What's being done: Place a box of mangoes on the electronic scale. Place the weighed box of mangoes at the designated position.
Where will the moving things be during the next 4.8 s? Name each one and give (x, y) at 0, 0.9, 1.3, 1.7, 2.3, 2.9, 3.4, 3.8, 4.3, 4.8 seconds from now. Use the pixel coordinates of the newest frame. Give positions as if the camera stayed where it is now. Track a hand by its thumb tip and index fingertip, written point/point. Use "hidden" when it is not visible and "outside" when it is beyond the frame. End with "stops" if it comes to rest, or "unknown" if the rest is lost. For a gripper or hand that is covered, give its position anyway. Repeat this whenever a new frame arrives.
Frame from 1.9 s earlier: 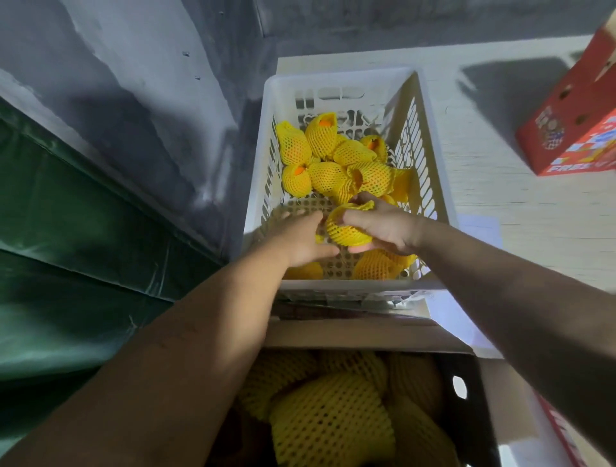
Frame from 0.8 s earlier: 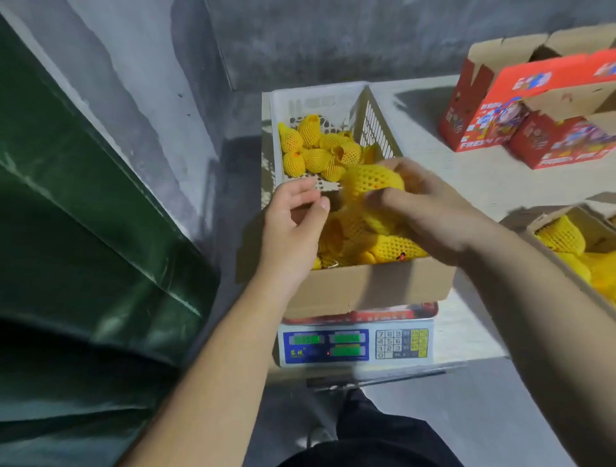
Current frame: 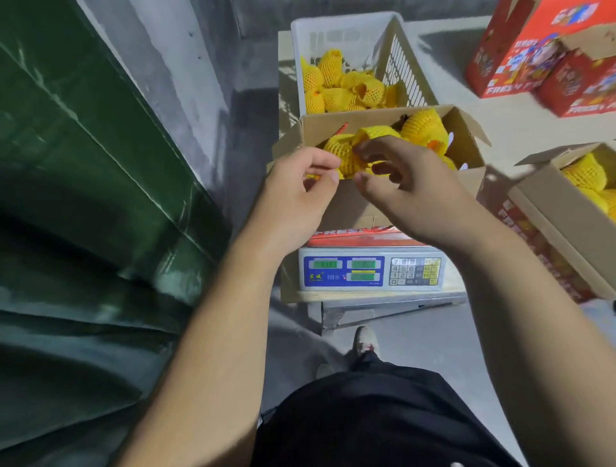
open cardboard box of mangoes: (385, 173) (385, 173) (385, 173) (374, 179) (481, 153) (557, 240) (525, 219) (517, 207) stops
left hand: (332, 169)/(340, 161) (354, 164)/(365, 152) (355, 140)/(364, 117) (312, 151)/(313, 132) (416, 80)/(422, 80) (527, 166)/(528, 167) (499, 154)/(498, 145) (554, 196)/(567, 178) outside outside
right hand: (358, 174)/(355, 153) (387, 178)/(383, 148) (430, 137)/(434, 99) (457, 157)/(450, 148) outside/(611, 177) outside (578, 255)/(591, 248) outside outside outside

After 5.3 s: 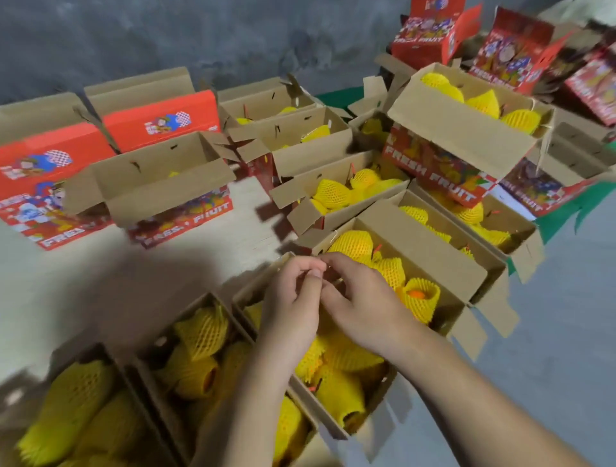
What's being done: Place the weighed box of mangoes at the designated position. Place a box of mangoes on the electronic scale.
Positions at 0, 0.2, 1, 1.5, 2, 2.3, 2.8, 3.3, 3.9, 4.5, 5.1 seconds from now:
open cardboard box of mangoes: (342, 197) (342, 197) (333, 195) (322, 204) (323, 176) (311, 160) (274, 171) (147, 343) hidden hidden outside
left hand: (315, 272)/(329, 269) (352, 224)/(364, 220) (297, 198)/(291, 187) (278, 210)/(277, 202) (278, 175)/(274, 159) (263, 152)/(258, 132) (199, 169)/(184, 136) unknown
right hand: (318, 280)/(307, 267) (355, 230)/(347, 220) (382, 174)/(382, 159) (381, 181)/(375, 176) (383, 146)/(381, 152) (379, 130)/(369, 129) (356, 124)/(357, 135) (299, 202)/(314, 229) unknown

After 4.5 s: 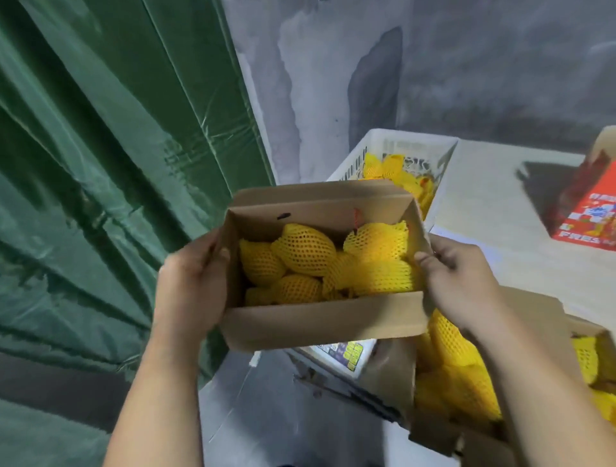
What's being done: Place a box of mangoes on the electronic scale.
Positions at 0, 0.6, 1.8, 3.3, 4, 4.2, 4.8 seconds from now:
open cardboard box of mangoes: (325, 270) (331, 253) (349, 254) stops
mango in yellow foam net: hidden hidden hidden hidden (347, 247) (348, 249) (361, 201)
mango in yellow foam net: hidden (402, 191) (402, 191) hidden (403, 199) (400, 197) (376, 140)
left hand: (221, 252)/(238, 232) (279, 207)/(289, 198) (252, 233)/(256, 229) (364, 172)/(372, 176) (366, 226)/(361, 213) (365, 229)/(363, 216) (347, 164)/(346, 152)
right hand: (417, 253)/(405, 255) (376, 273)/(367, 263) (267, 245)/(267, 239) (383, 175)/(388, 169) (411, 208)/(411, 186) (393, 201)/(406, 181) (346, 139)/(361, 128)

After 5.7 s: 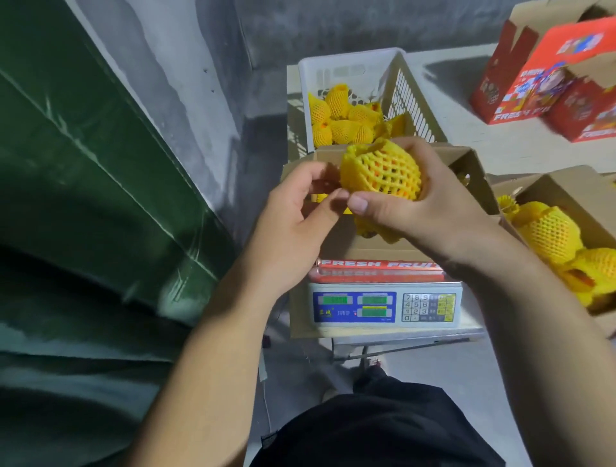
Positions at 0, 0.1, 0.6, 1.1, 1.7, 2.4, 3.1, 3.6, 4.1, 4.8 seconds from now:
mango in yellow foam net: (382, 175) (382, 184) (398, 149) (386, 200) stops
mango in yellow foam net: hidden hidden hidden hidden hidden hidden (360, 190) (368, 102) (353, 117) (330, 192)
mango in yellow foam net: (391, 170) (391, 170) (391, 170) (391, 170) (391, 170) (391, 170) (388, 181) (400, 94) (413, 110) (387, 211)
left hand: (347, 191)/(348, 175) (346, 200)/(346, 185) (352, 208)/(360, 180) (339, 200)/(343, 187) (356, 156)/(366, 153) (376, 157)/(373, 158) (365, 189)/(358, 177) (396, 93)/(364, 97) (371, 69)/(345, 91) (321, 167)/(316, 165)
right hand: (350, 202)/(372, 154) (346, 211)/(367, 168) (369, 184)/(400, 127) (361, 198)/(338, 176) (384, 164)/(350, 148) (397, 160)/(382, 156) (393, 180)/(382, 179) (398, 107)/(384, 97) (388, 127)/(395, 107) (351, 201)/(372, 183)

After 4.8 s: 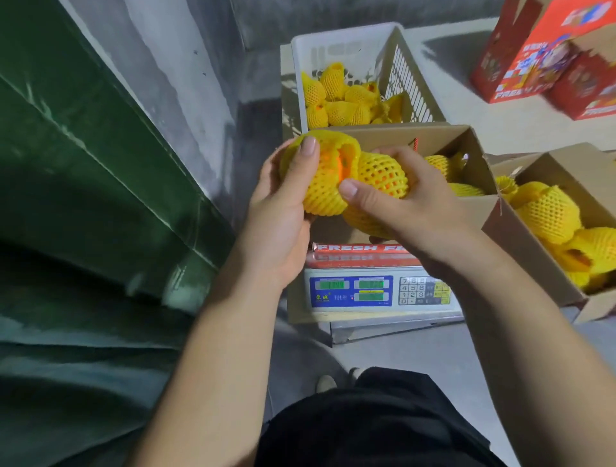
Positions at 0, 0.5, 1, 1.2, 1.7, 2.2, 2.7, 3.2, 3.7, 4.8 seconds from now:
mango in yellow foam net: (321, 173) (337, 193) (326, 210) (334, 216) (331, 224) (360, 139) (354, 161) stops
mango in yellow foam net: (377, 191) (422, 231) (418, 253) (422, 256) (423, 258) (486, 239) (447, 235) (432, 239) (426, 222) (368, 115)
left hand: (310, 147)/(306, 146) (337, 184)/(322, 179) (315, 203)/(308, 195) (351, 261)/(333, 215) (334, 234)/(314, 226) (385, 139)/(321, 104) (404, 228)/(399, 200) (386, 235)/(383, 209) (410, 225)/(365, 191) (373, 125)/(354, 99)
right hand: (340, 181)/(363, 162) (391, 207)/(397, 195) (386, 225)/(394, 217) (398, 223)/(395, 219) (410, 226)/(400, 220) (484, 200)/(463, 203) (429, 238)/(421, 196) (441, 251)/(435, 201) (456, 196)/(422, 191) (440, 111)/(436, 102)

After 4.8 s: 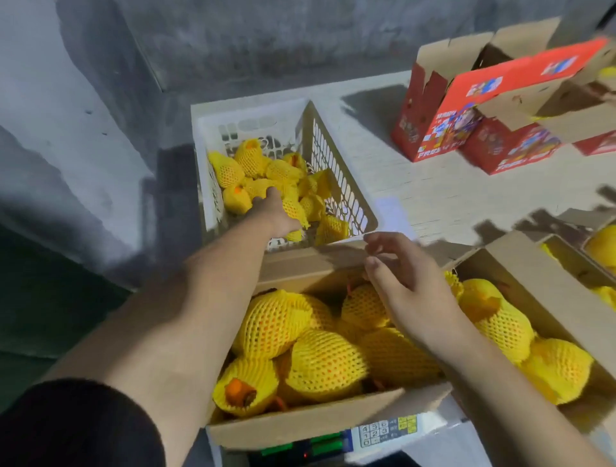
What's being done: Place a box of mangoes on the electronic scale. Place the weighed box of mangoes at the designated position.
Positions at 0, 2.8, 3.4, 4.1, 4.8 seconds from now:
open cardboard box of mangoes: (327, 351) outside outside outside outside
left hand: (299, 226)/(273, 193) outside outside (612, 119)/(601, 121) outside/(606, 147)
right hand: (370, 257)/(364, 242) outside outside outside outside

